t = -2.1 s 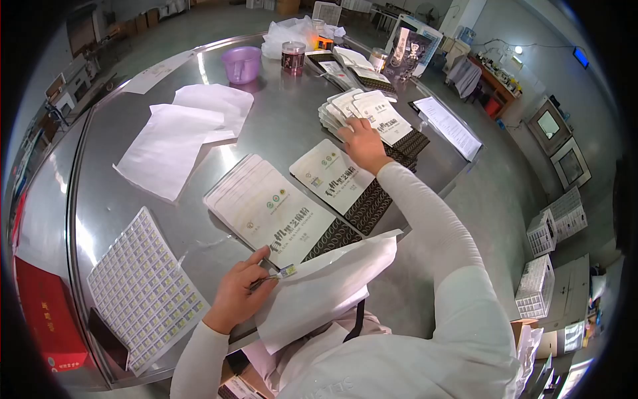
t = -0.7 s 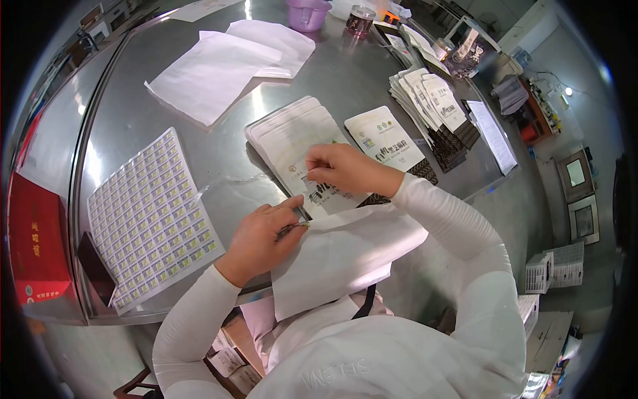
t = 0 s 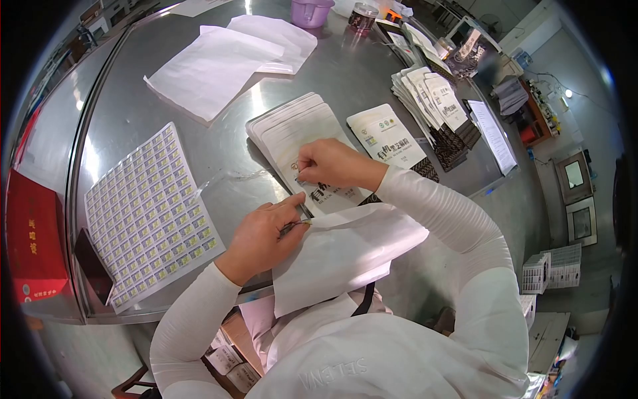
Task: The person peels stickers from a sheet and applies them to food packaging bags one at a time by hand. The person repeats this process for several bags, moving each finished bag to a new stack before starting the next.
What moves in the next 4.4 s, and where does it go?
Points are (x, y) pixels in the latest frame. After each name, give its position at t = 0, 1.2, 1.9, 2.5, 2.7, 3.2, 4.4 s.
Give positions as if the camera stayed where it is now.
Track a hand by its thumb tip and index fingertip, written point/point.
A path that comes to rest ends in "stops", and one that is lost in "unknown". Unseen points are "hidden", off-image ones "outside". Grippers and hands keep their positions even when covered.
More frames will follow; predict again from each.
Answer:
white and black packaging bag: (323, 172) (398, 145) (404, 147) (404, 147) (404, 147) (404, 147) hidden
small label sticker: (302, 180) (374, 137) (381, 138) (381, 138) (381, 138) (381, 138) hidden
small label sticker: hidden hidden (314, 204) (304, 175) (300, 177) (373, 142) (373, 142)
left hand: (302, 230)/(293, 226) (306, 231)/(298, 229) (296, 214)/(289, 214) (297, 222)/(292, 219) (296, 223)/(292, 219) (298, 226)/(287, 225) (300, 215)/(297, 211)
right hand: (301, 178)/(308, 173) (400, 103)/(401, 100) (325, 213)/(329, 199) (307, 173)/(312, 172) (305, 175)/(310, 173) (309, 169)/(320, 145) (314, 213)/(312, 194)

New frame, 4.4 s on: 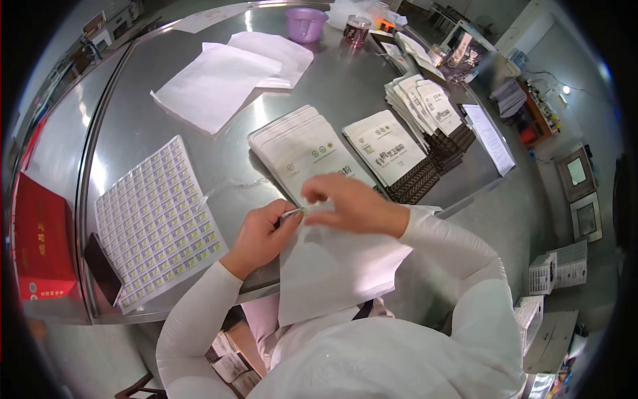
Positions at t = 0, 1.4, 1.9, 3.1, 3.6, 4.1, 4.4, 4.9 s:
white sticker backing sheet: (341, 262) (345, 258) (345, 259) (344, 258) (341, 254) (306, 132) (262, 122) (190, 57)
white and black packaging bag: (324, 168) (324, 168) (324, 168) (336, 169) (394, 153) stops
small label sticker: hidden (299, 184) (299, 184) (308, 174) hidden hidden hidden hidden
left hand: (298, 218)/(296, 215) (293, 228)/(295, 219) (287, 229)/(295, 219) (291, 227)/(293, 217) (288, 218)/(285, 213) (138, 210)/(164, 181) (289, 212)/(269, 189) (174, 63)/(168, 74)
right hand: (310, 216)/(308, 198) (303, 181)/(309, 180) (301, 182)/(309, 181) (352, 135)/(352, 133) (372, 157)/(363, 137) (407, 117)/(398, 118) (355, 116)/(341, 104) (363, 111)/(362, 104)

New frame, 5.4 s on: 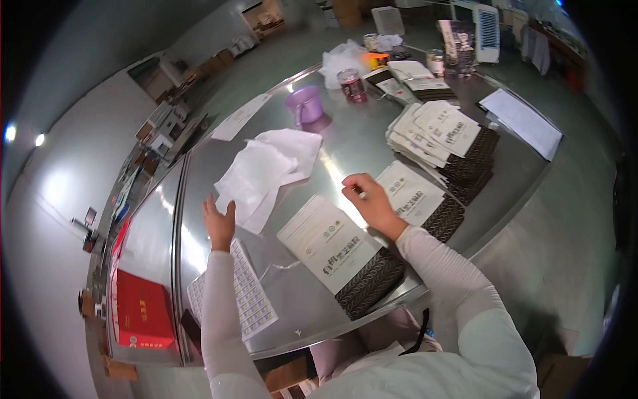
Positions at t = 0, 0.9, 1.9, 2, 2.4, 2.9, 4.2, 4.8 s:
sheet of green and purple stickers: (237, 294) (237, 294) (219, 291) (215, 286) (213, 260) (327, 293) (338, 293) (326, 298)
left hand: (233, 203)/(209, 195) (266, 334)/(251, 310) (241, 311)/(236, 298) (230, 306)/(226, 302) (222, 300)/(219, 296) (374, 346)/(375, 324) (257, 289)/(245, 276) (236, 301)/(226, 288)
right hand: (344, 191)/(346, 185) (342, 202)/(345, 201) (340, 208)/(343, 206) (340, 208)/(342, 206) (338, 207)/(336, 204) (335, 223)/(333, 213) (332, 221)/(319, 212) (333, 222)/(325, 213)

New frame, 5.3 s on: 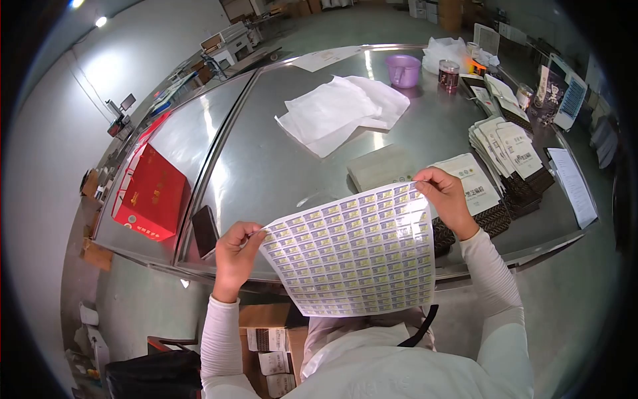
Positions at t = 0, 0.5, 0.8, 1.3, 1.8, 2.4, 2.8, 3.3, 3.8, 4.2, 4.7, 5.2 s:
sheet of green and purple stickers: (357, 251) (346, 284) (342, 289) (340, 287) (350, 278) (353, 265) (354, 262) (351, 260) (353, 262) (357, 269) stops
white and black packaging bag: (398, 202) (398, 202) (398, 202) (398, 202) (398, 202) (398, 202) (398, 202) (398, 202) (398, 202) (399, 207) (410, 197) (464, 191)
small label sticker: hidden hidden hidden hidden (395, 231) (393, 198) (377, 198) (374, 200) (375, 199) (376, 198) (386, 195) (444, 185)
left hand: (261, 234)/(261, 233) (254, 267)/(243, 245) (331, 268)/(333, 251) (331, 259)/(330, 258) (342, 246)/(339, 245) (362, 232)/(360, 228) (368, 237)/(366, 233) (368, 237)/(366, 233) (369, 239)/(368, 234) (371, 238)/(368, 234) (368, 235)/(368, 232) (362, 229)/(361, 229)
right hand: (416, 184)/(413, 182) (392, 226)/(390, 223) (382, 240)/(381, 235) (382, 245)/(384, 238) (392, 236)/(394, 231) (398, 200)/(402, 199) (383, 198)/(386, 197) (380, 199)/(383, 198) (375, 202)/(383, 194) (400, 195)/(419, 166) (420, 167)/(421, 168) (392, 216)/(392, 206)

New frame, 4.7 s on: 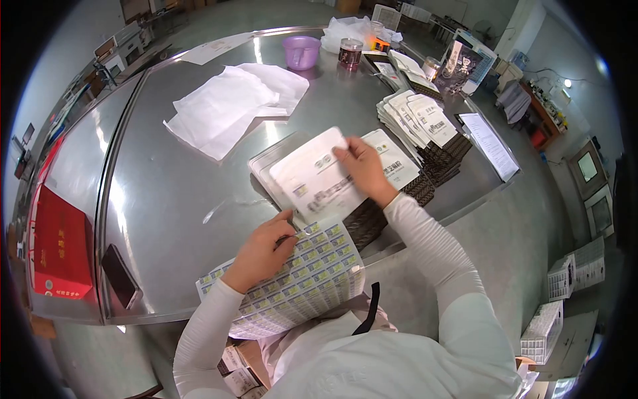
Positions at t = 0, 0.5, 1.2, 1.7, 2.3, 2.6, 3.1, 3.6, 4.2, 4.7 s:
white and black packaging bag: (327, 187) (384, 170) (384, 170) (384, 170) (384, 170) hidden hidden hidden hidden hidden
white and black packaging bag: hidden (313, 195) (313, 195) (313, 195) (312, 195) (336, 179) (377, 170) stops
small label sticker: (301, 191) (361, 167) (361, 167) (361, 167) hidden hidden hidden hidden hidden hidden
small label sticker: hidden hidden (289, 197) (287, 200) (288, 197) (309, 179) (353, 162) stops
small label sticker: hidden hidden hidden hidden hidden hidden hidden (303, 218) (292, 196) (290, 198)
left hand: (294, 241)/(292, 237) (285, 236)/(283, 235) (289, 240)/(286, 237) (289, 241)/(287, 236) (291, 237)/(289, 234) (291, 235)/(290, 232) (291, 231)/(286, 228) (281, 235)/(279, 235) (292, 237)/(287, 233) (291, 237)/(287, 232)
right hand: (334, 153)/(335, 153) (315, 213)/(312, 203) (294, 192)/(299, 190) (289, 196)/(296, 190) (314, 183)/(328, 154) (348, 138)/(348, 138) (303, 234)/(301, 221) (309, 223)/(310, 217) (292, 192)/(298, 191) (288, 197)/(295, 190)

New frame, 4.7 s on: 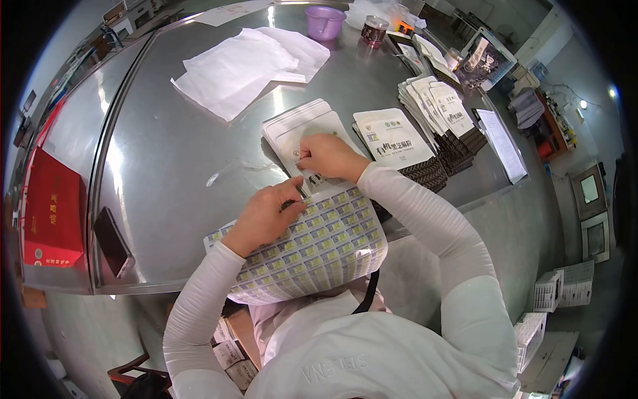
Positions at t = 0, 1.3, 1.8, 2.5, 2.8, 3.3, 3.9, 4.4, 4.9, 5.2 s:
sheet of green and purple stickers: (303, 247) (310, 247) (310, 247) (311, 241) (312, 244) (312, 245) (317, 244) (320, 248) stops
white and black packaging bag: hidden (328, 163) (328, 163) (328, 163) (328, 163) (328, 170) (380, 144) (402, 151) stops
small label sticker: (301, 168) (381, 141) (381, 141) (381, 141) (381, 141) (381, 141) hidden hidden hidden hidden
small label sticker: hidden hidden (315, 190) (302, 167) (301, 167) (302, 166) (354, 136) (379, 143) stops
small label sticker: hidden hidden hidden hidden hidden hidden hidden hidden (315, 189) (311, 157)
left hand: (302, 208)/(298, 203) (305, 199)/(299, 197) (293, 203)/(289, 203) (299, 209)/(296, 202) (300, 208)/(296, 202) (300, 208)/(295, 204) (304, 207)/(301, 203) (303, 204)/(299, 203) (289, 205)/(287, 205) (296, 205)/(295, 200)
right hand: (301, 166)/(308, 160) (322, 200)/(320, 181) (318, 193)/(323, 187) (306, 164)/(311, 164) (302, 166)/(311, 164) (321, 156)/(341, 123) (385, 104)/(384, 100) (321, 204)/(325, 193) (319, 193)/(321, 183) (317, 161)/(322, 158)

